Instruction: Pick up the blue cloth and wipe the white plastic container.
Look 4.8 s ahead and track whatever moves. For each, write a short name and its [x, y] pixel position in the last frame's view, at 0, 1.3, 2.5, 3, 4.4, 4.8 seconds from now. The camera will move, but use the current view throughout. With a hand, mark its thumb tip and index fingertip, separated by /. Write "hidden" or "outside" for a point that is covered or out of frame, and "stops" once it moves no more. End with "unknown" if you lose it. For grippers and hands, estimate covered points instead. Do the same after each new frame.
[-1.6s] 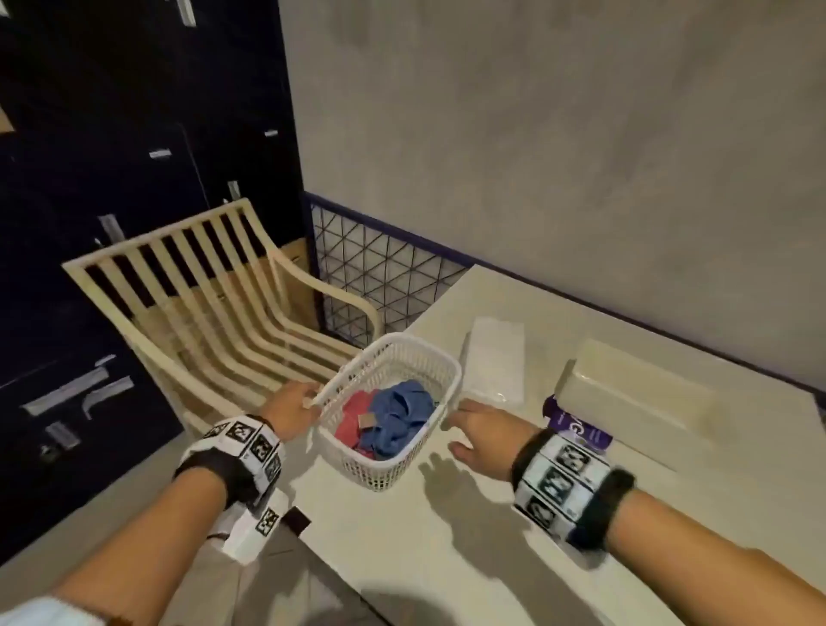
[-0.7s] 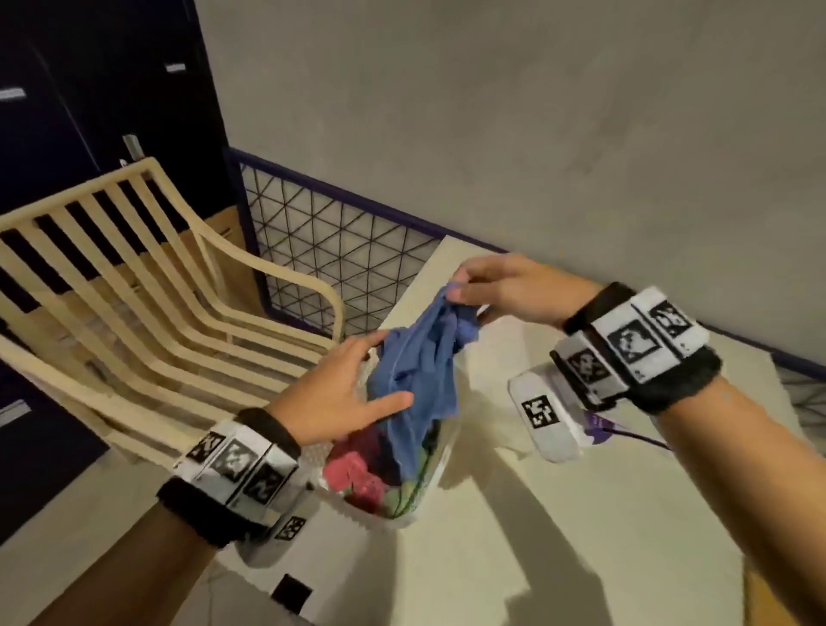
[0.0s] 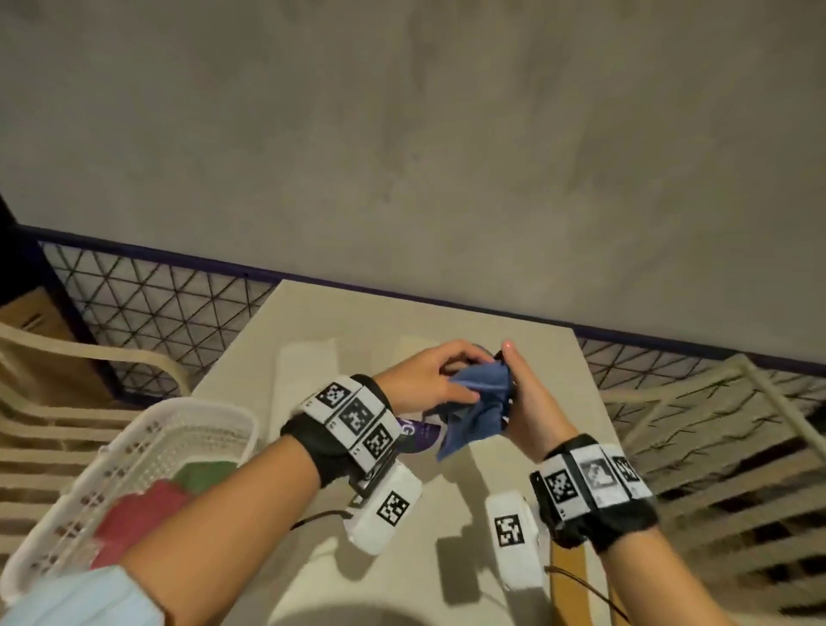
blue cloth: [475, 404] [565, 427] [513, 374] [476, 388] [487, 398] [457, 376]
white plastic container: hidden [498, 357] [474, 421] [442, 427] [437, 368] [429, 364]
left hand: [473, 396]/[490, 363] [491, 358]/[492, 367] [457, 402]/[472, 379] [426, 348]/[466, 363] [404, 325]/[420, 325] [390, 313]/[391, 311]
right hand: [491, 345]/[457, 367] [564, 406]/[574, 390] [486, 363]/[509, 320] [455, 396]/[468, 357] [449, 420]/[428, 394] [457, 410]/[435, 384]

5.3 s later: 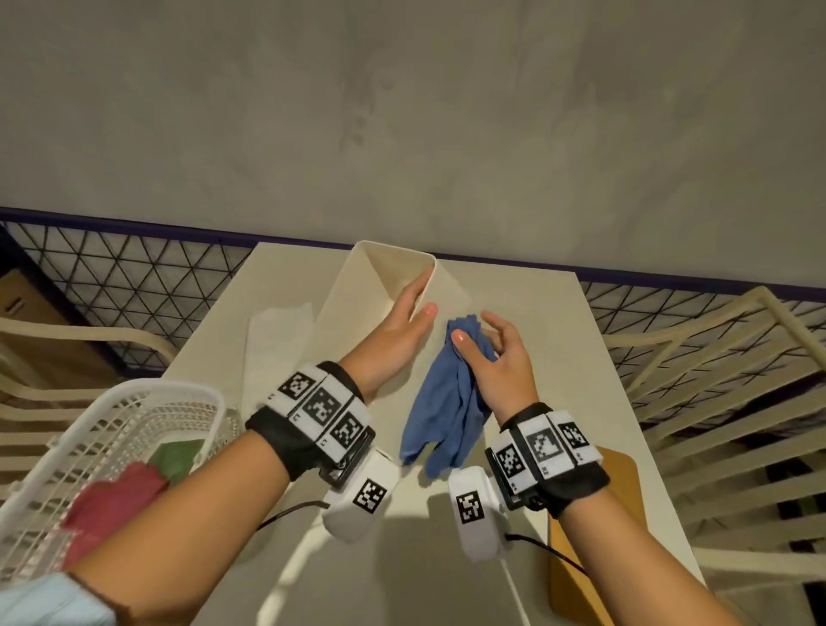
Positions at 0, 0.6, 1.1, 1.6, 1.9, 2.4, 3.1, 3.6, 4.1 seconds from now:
blue cloth: [447, 398] [434, 376] [461, 445] [436, 342] [422, 351] [427, 381] [396, 347] [486, 373] [495, 366]
white plastic container: [385, 320] [424, 316] [406, 314] [417, 339] [429, 326] [409, 296] [429, 310] [414, 334] [412, 358]
left hand: [431, 299]/[426, 267] [397, 259]/[424, 259] [364, 240]/[383, 248] [423, 297]/[471, 320] [406, 279]/[460, 308] [371, 249]/[431, 266] [392, 272]/[431, 302] [385, 281]/[430, 303] [396, 308]/[432, 322]
right hand: [456, 331]/[476, 310] [408, 401]/[386, 372] [436, 382]/[456, 337] [426, 368]/[440, 309] [433, 388]/[413, 361] [446, 414]/[407, 406] [414, 380]/[390, 358] [468, 354]/[480, 298] [501, 286]/[526, 305]

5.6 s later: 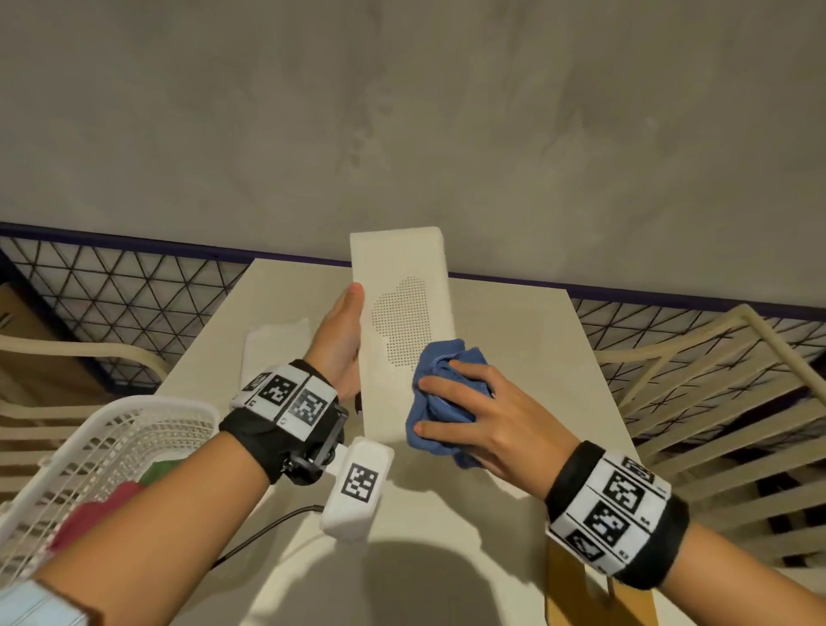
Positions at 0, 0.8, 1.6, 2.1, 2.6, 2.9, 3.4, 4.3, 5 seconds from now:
blue cloth: [445, 398] [444, 309] [475, 361] [432, 377] [421, 388] [441, 401] [415, 377] [410, 379] [443, 377]
white plastic container: [403, 329] [417, 400] [421, 369] [398, 412] [399, 408] [396, 410] [394, 409] [388, 374] [395, 352]
left hand: [363, 282]/[396, 289] [396, 315]/[417, 333] [395, 300]/[416, 323] [382, 308]/[426, 337] [398, 317]/[436, 354] [397, 333]/[427, 333] [353, 292]/[391, 315] [357, 321]/[409, 346] [369, 303]/[392, 297]
right hand: [453, 444]/[420, 427] [418, 334]/[406, 294] [461, 307]/[486, 268] [419, 409]/[411, 356] [403, 395]/[388, 361] [415, 351]/[406, 328] [390, 390]/[369, 377] [418, 423]/[377, 417] [437, 332]/[429, 310]

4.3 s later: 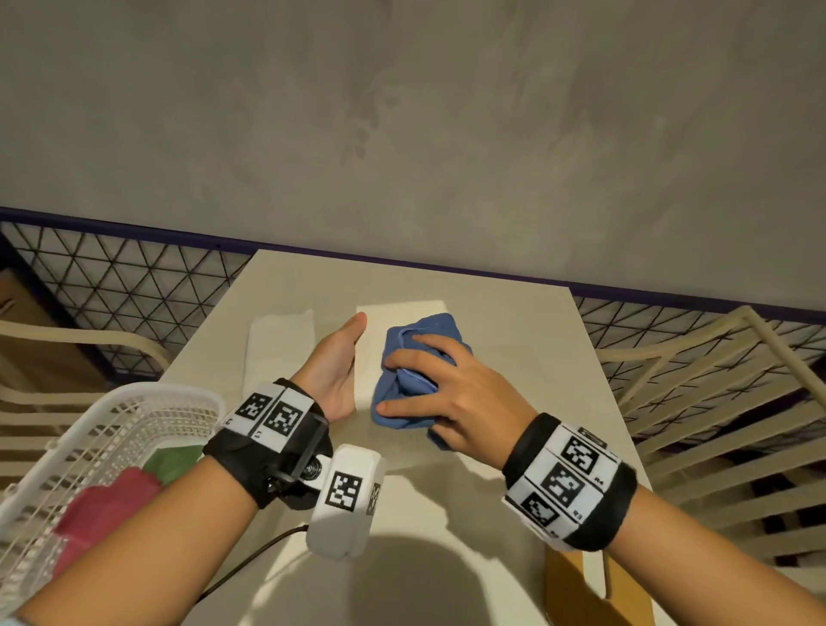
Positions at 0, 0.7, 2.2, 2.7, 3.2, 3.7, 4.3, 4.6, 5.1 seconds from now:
blue cloth: [417, 370] [448, 370] [483, 368] [462, 390] [484, 405] [484, 313] [442, 385] [420, 381] [419, 372]
white plastic container: [394, 365] [401, 344] [416, 302] [403, 354] [432, 354] [427, 375] [399, 330] [399, 327] [396, 344]
left hand: [364, 313]/[415, 339] [376, 294]/[399, 289] [447, 317]/[442, 341] [371, 331]/[398, 321] [432, 292]/[458, 302] [392, 280]/[454, 308] [358, 269]/[418, 289] [349, 274]/[406, 286] [347, 277]/[412, 291]
right hand: [424, 414]/[383, 408] [444, 325]/[436, 303] [475, 295]/[465, 301] [452, 347]/[461, 308] [467, 360]/[481, 327] [460, 329]/[471, 266] [408, 426]/[385, 430] [420, 427]/[398, 435] [423, 369]/[393, 372]

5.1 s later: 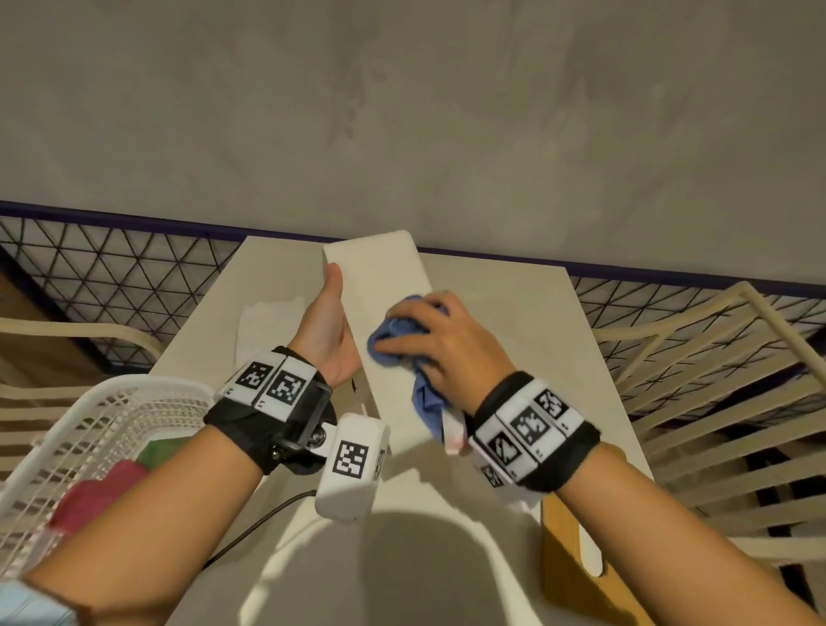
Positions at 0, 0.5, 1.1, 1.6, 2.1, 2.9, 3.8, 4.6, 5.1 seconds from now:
blue cloth: [410, 358] [410, 362] [426, 316] [399, 340] [409, 388] [407, 264] [422, 326] [427, 395] [474, 398]
white plastic container: [387, 329] [391, 323] [399, 362] [395, 320] [376, 301] [389, 358] [388, 390] [368, 324] [435, 412]
left hand: [334, 261]/[402, 274] [338, 258]/[401, 272] [375, 275]/[423, 291] [363, 254]/[414, 276] [326, 235]/[385, 246] [354, 261]/[395, 282] [365, 287]/[397, 300] [297, 249]/[365, 260] [399, 323]/[432, 332]
right hand: [415, 354]/[384, 358] [419, 385]/[383, 373] [430, 314]/[408, 294] [393, 365]/[373, 340] [423, 421]/[376, 409] [412, 333]/[382, 298] [407, 284]/[402, 260] [420, 413]/[387, 384] [476, 332]/[489, 310]

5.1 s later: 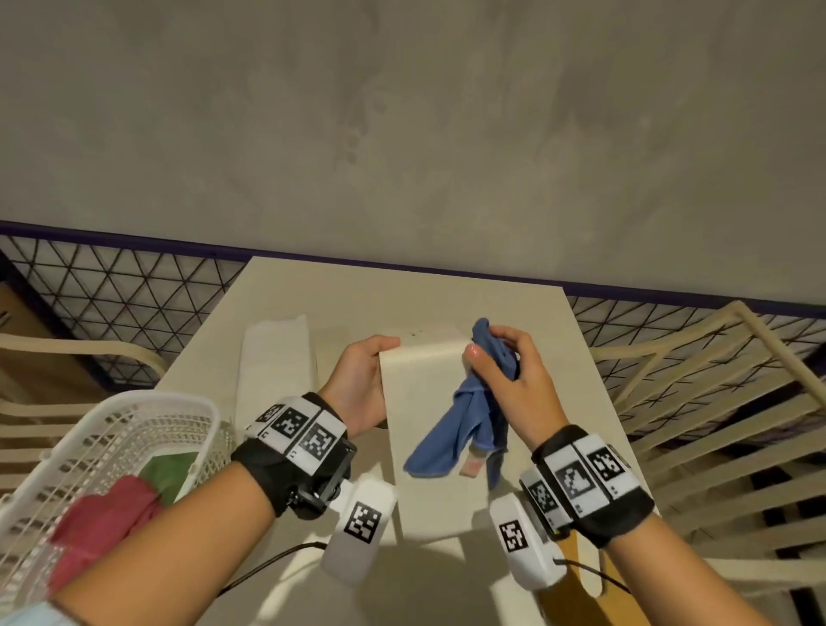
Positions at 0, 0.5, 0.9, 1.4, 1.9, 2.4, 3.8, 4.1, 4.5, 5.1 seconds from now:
blue cloth: [470, 413] [427, 397] [416, 410] [412, 377] [407, 374] [418, 396] [444, 365] [408, 369] [444, 370] [488, 371]
white plastic container: [431, 426] [400, 394] [391, 370] [396, 345] [377, 353] [379, 363] [387, 353] [379, 321] [374, 303] [427, 325]
left hand: [397, 340]/[428, 348] [384, 319]/[424, 335] [361, 300]/[400, 320] [354, 268]/[377, 297] [335, 289]/[384, 302] [344, 291]/[386, 304] [377, 322]/[386, 288] [352, 279]/[357, 272] [362, 253]/[371, 243] [447, 294]/[430, 288]
right hand: [471, 349]/[483, 327] [410, 429]/[380, 404] [413, 390]/[392, 368] [386, 392]/[360, 376] [417, 430]/[376, 394] [414, 396]/[388, 379] [446, 295]/[432, 293] [404, 319]/[419, 274] unknown

